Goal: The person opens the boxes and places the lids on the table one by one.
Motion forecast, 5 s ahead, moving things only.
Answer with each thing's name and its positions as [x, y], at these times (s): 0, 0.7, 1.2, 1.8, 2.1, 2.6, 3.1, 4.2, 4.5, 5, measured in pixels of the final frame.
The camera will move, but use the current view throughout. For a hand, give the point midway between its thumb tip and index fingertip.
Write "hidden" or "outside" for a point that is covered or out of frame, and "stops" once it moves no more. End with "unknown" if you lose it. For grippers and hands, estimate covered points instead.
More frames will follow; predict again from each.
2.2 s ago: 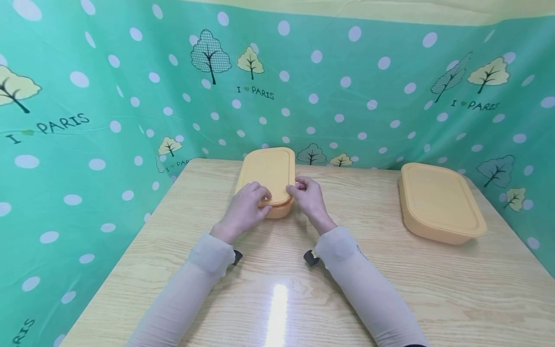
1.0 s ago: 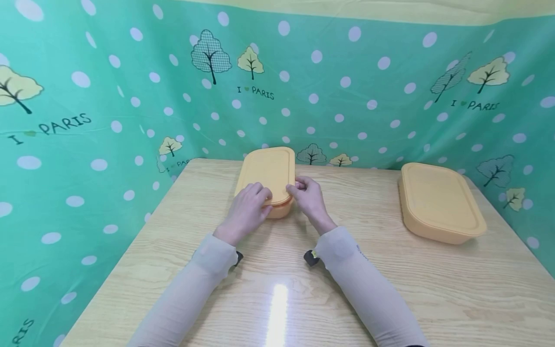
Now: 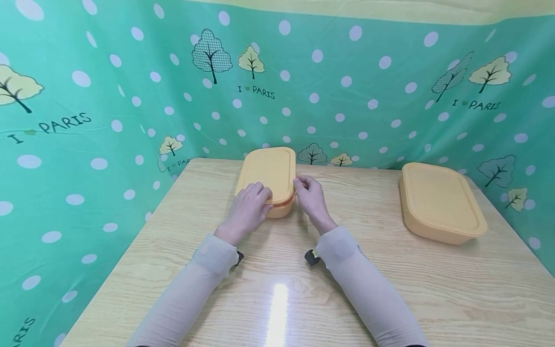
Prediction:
orange plastic box lid: [268, 173] [268, 174] [268, 172] [268, 171] [268, 170] [267, 168] [267, 167] [266, 165] stops
left hand: [267, 204] [267, 203] [266, 201] [265, 199] [265, 198] [265, 197] [265, 196] [264, 191] stops
right hand: [294, 178] [296, 178] [296, 179] [296, 181] [295, 184] [291, 189] stops

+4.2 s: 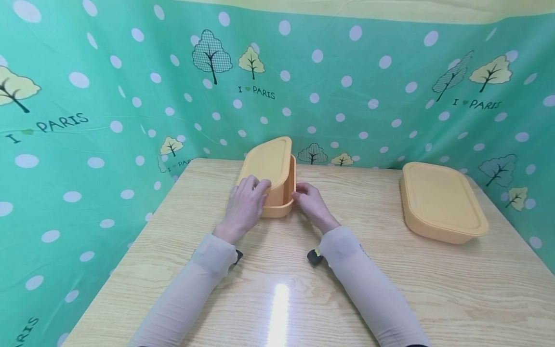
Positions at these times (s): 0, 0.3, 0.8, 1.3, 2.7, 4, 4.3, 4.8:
orange plastic box lid: [266, 165] [266, 164] [265, 162] [266, 162] [262, 159] [255, 153] [251, 152] [247, 153]
left hand: [265, 191] [264, 191] [263, 189] [263, 188] [255, 185] [239, 180] [235, 179] [232, 180]

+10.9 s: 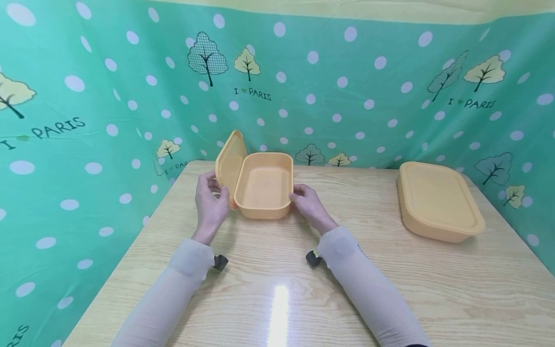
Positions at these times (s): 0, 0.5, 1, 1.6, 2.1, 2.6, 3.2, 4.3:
orange plastic box lid: [231, 165] [230, 166] [228, 168] [227, 169] [228, 168] [226, 170] [224, 171] [221, 172]
left hand: [216, 181] [214, 181] [210, 183] [208, 186] [209, 184] [205, 183] [200, 182] [192, 183]

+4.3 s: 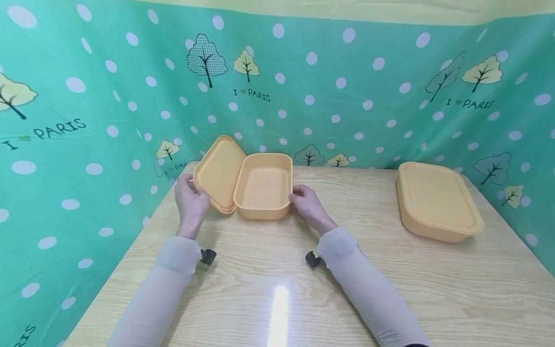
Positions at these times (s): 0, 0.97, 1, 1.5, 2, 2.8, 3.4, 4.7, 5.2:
orange plastic box lid: [220, 173] [217, 176] [217, 176] [215, 177] [214, 179] [213, 182] [214, 184] stops
left hand: [191, 183] [184, 186] [184, 186] [180, 188] [178, 191] [176, 197] [178, 200] stops

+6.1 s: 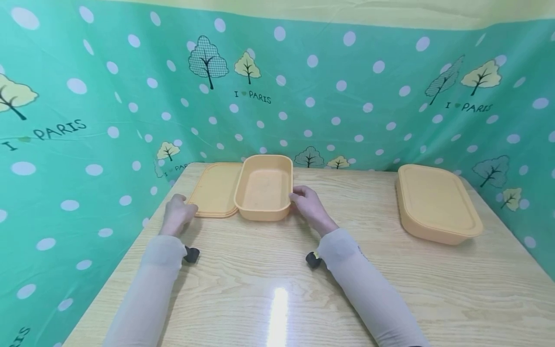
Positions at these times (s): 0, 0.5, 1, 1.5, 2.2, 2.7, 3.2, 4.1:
left hand: [181, 204] [195, 193] [214, 183] [234, 181] [269, 180] [295, 183] [320, 191] [359, 200]
right hand: [288, 192] [298, 187] [320, 184] [336, 183] [366, 182] [383, 181] [402, 183] [437, 193]

